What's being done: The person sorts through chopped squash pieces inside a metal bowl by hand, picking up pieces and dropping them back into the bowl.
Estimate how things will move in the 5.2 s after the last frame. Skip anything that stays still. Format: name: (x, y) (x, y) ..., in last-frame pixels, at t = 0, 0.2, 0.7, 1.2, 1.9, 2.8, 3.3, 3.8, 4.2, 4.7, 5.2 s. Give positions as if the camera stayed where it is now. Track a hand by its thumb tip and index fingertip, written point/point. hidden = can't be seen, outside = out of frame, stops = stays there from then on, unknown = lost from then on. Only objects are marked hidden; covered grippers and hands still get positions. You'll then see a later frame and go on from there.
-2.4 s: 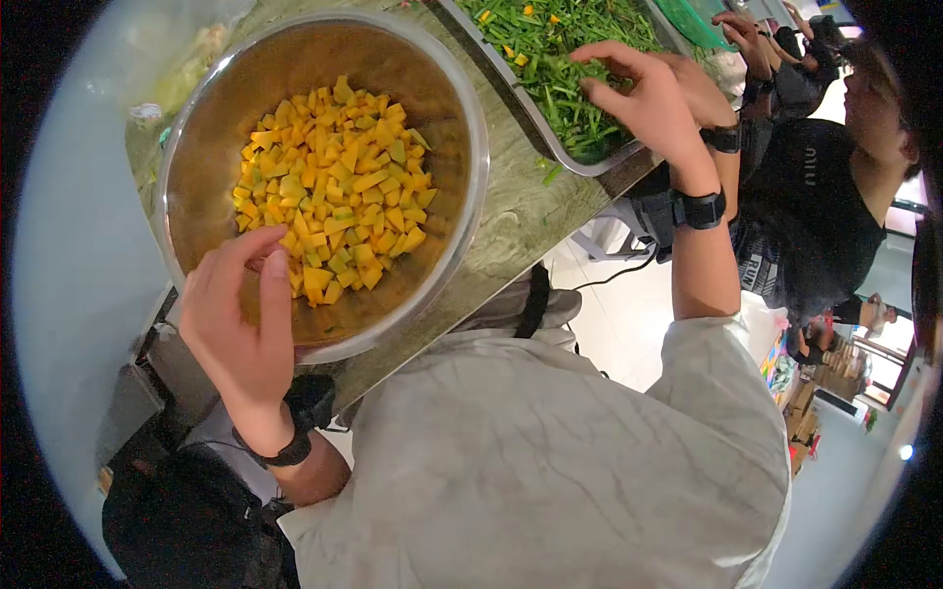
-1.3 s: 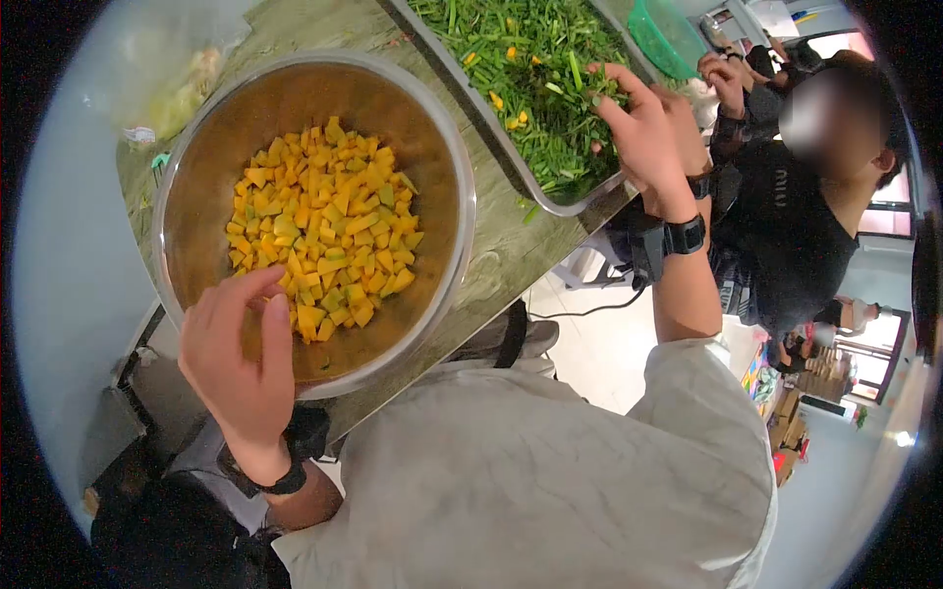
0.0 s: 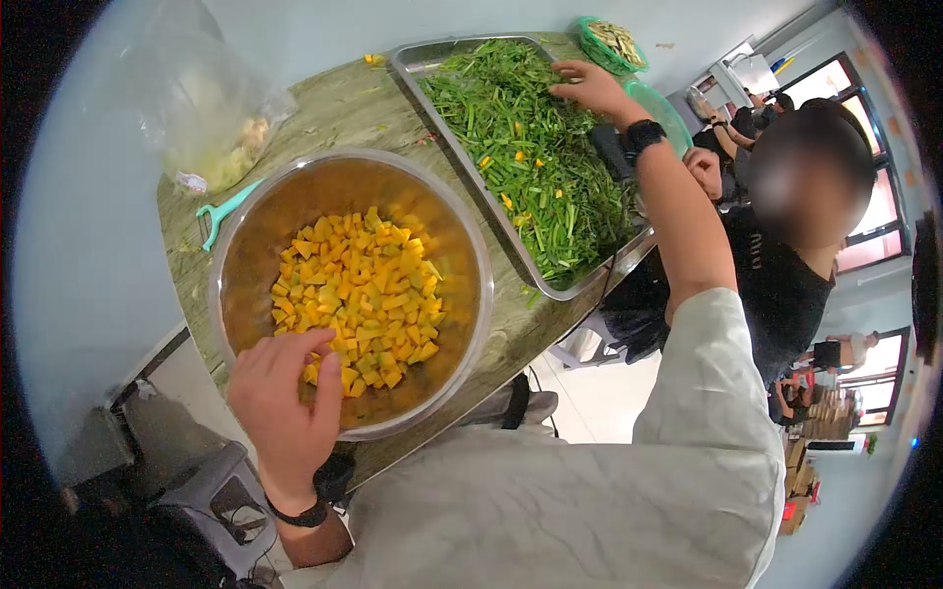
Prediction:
yellow-green squash chunk: (523, 221) (523, 221) (523, 221) (523, 221) (523, 221) (523, 221) (523, 221) (523, 221) (527, 224) (518, 248) hidden
right hand: (554, 83)/(553, 70) (602, 67)/(592, 54) (598, 168)/(594, 138) (541, 248)/(564, 205) (586, 138)/(588, 119) (562, 194)/(563, 185) (502, 192)/(496, 182) (540, 216)/(539, 204) (530, 215)/(533, 207) (523, 225)/(514, 216) (523, 223)/(520, 211)

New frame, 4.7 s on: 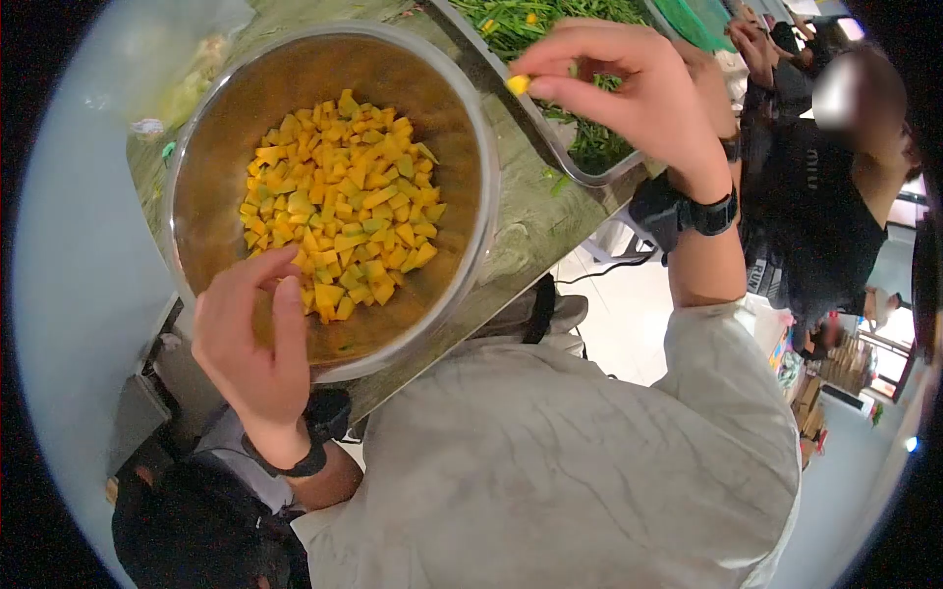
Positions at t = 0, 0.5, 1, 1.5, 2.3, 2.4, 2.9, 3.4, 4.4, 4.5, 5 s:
small yellow squash piece: hidden (532, 89) (525, 77) (518, 67) hidden hidden hidden hidden hidden hidden hidden
right hand: (538, 86)/(525, 75) (542, 94)/(538, 81) (500, 59)/(492, 37) (526, 73)/(529, 61) (555, 120)/(541, 101) (574, 130)/(567, 115) (578, 125)/(558, 81) (580, 120)/(570, 72) (546, 43)/(534, 6) (527, 50)/(513, 18) (528, 51)/(515, 21)

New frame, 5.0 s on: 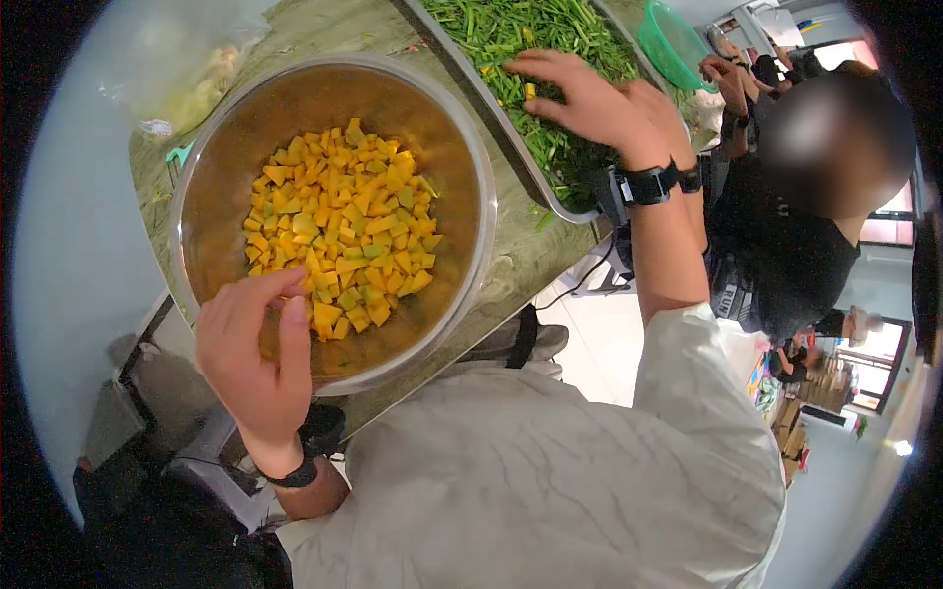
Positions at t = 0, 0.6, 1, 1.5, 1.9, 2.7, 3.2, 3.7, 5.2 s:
yellow squash piece: (529, 91) (537, 121) (528, 133) (390, 159) hidden hidden hidden hidden hidden
yellow squash piece: (488, 69) (488, 69) (488, 69) (488, 69) (488, 69) (466, 53) (448, 41) hidden hidden
small yellow squash piece: hidden hidden hidden hidden hidden hidden hidden (491, 59) (434, 85)
left hand: (291, 299)/(291, 278) (289, 299)/(291, 277) (284, 299)/(289, 280) (286, 304)/(286, 286) (291, 302)/(289, 280) (378, 62)/(390, 23) (446, 37)/(454, 15) (348, 161)/(353, 155) (429, 102)/(427, 131)
right hand: (522, 93)/(513, 64) (547, 125)/(539, 98) (544, 129)/(543, 119) (513, 102)/(517, 84) (521, 68)/(518, 52) (482, 70)/(497, 68) (460, 48)/(452, 19) (505, 51)/(500, 43) (444, 85)/(428, 74)

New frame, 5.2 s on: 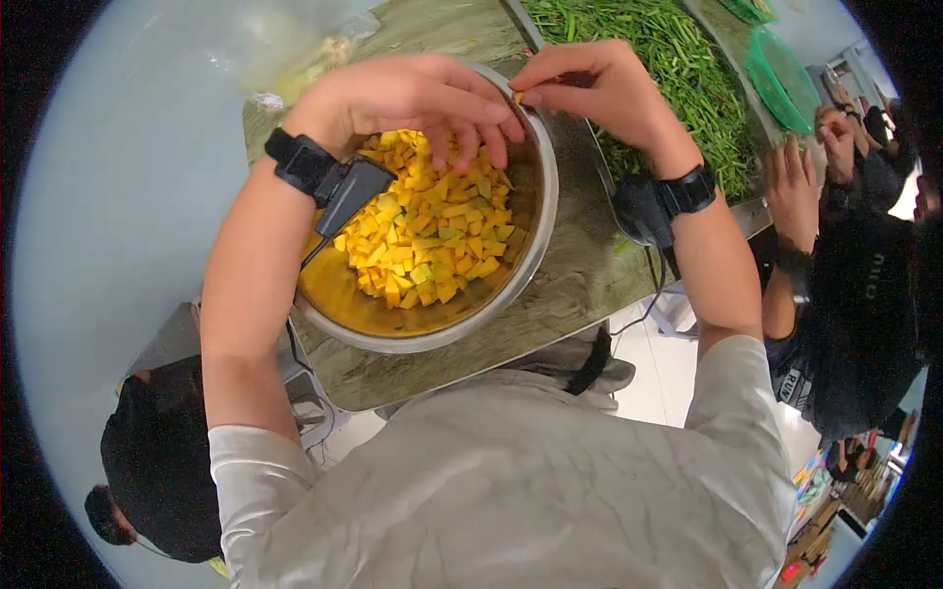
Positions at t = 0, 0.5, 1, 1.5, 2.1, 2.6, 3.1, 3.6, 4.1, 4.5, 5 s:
yellow squash cube: (607, 79) (607, 79) (593, 73) (546, 87) (447, 129) (440, 135) (434, 142) (427, 148) (435, 147) (443, 142) (455, 138)
left hand: (505, 113)/(510, 140) (472, 158)/(453, 167) (472, 163)/(454, 164) (495, 135)/(485, 151) (512, 104)/(487, 159) (494, 125)/(461, 169) (502, 118)/(481, 157) (499, 130)/(457, 174) (492, 149)/(452, 186) (494, 131)/(470, 173) (497, 118)/(499, 162)
right hand: (528, 97)/(514, 86) (592, 41)/(582, 35) (598, 79)/(596, 67) (585, 51)/(595, 44) (575, 25)/(565, 28) (583, 84)/(587, 75) (595, 57)/(605, 53) (586, 54)/(587, 47) (607, 96)/(610, 87) (600, 91)/(600, 80) (562, 53)/(559, 39)

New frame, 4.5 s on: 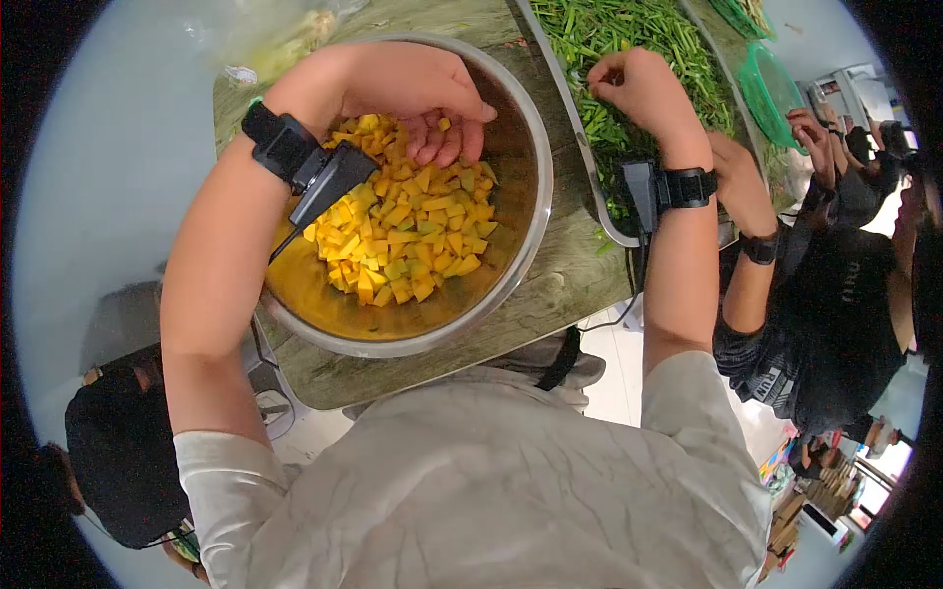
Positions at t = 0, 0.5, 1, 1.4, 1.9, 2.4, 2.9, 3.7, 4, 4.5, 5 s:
yellow squash piece: hidden hidden hidden hidden (598, 99) (598, 99) (479, 121) hidden hidden hidden hidden
yellow squash piece: hidden hidden hidden hidden hidden hidden hidden (624, 126) (625, 105) (624, 62) hidden
small bunch of diced squash: hidden hidden hidden hidden hidden hidden (461, 131) (433, 142) (431, 142) (435, 139) (446, 150)
left hand: (492, 117)/(460, 161) (496, 104)/(493, 152) (481, 130)/(448, 159) (468, 142)/(438, 167) (466, 143)/(441, 167) (472, 139)/(443, 165) (511, 81)/(501, 151) (466, 153)/(437, 176) (468, 151)/(438, 174) (469, 146)/(443, 174) (503, 130)/(474, 179)
right hand: (596, 87)/(596, 77) (572, 45)/(568, 30) (609, 73)/(611, 70) (620, 114)/(618, 101) (614, 69)/(616, 53) (608, 101)/(605, 87) (558, 56)/(538, 35) (596, 85)/(598, 73) (627, 122)/(633, 110) (624, 67)/(621, 58) (581, 51)/(579, 26)

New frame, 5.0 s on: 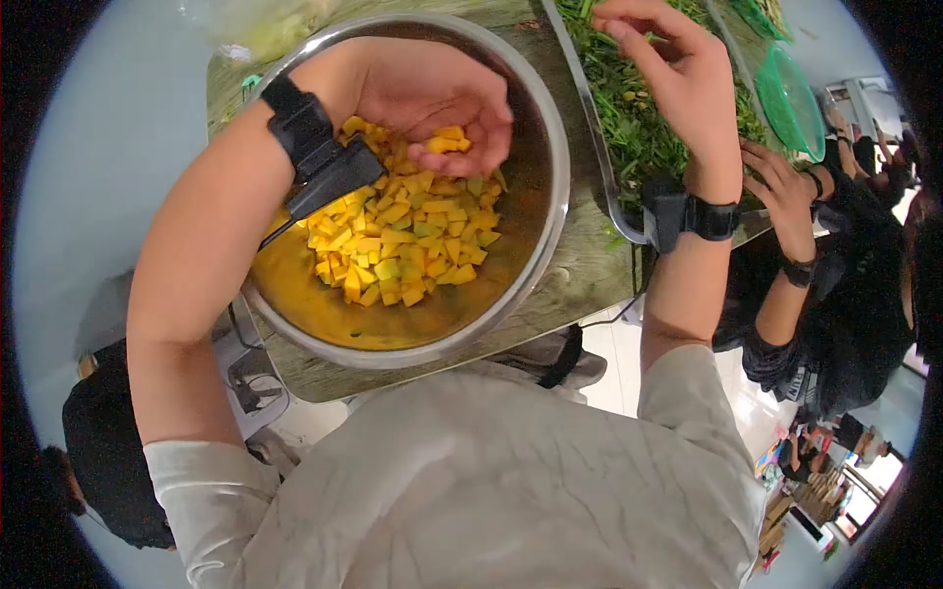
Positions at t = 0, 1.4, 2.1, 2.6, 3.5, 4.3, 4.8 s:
thin yellow squash piece: hidden hidden hidden (649, 101) (637, 66) hidden hidden
small bunch of diced squash: (446, 140) (428, 125) (425, 125) (428, 123) (454, 133) (431, 145) (430, 146)
left hand: (512, 120)/(477, 173) (473, 144)/(424, 161) (475, 139)/(432, 164) (480, 138)/(434, 164) (495, 123)/(484, 176) (470, 163)/(429, 177) (468, 166)/(434, 182)
right hand: (603, 38)/(602, 10) (654, 88)/(659, 77) (651, 87)/(656, 80) (652, 109)/(651, 92) (637, 73)/(641, 61) (661, 40)/(662, 19) (614, 109)/(608, 73)

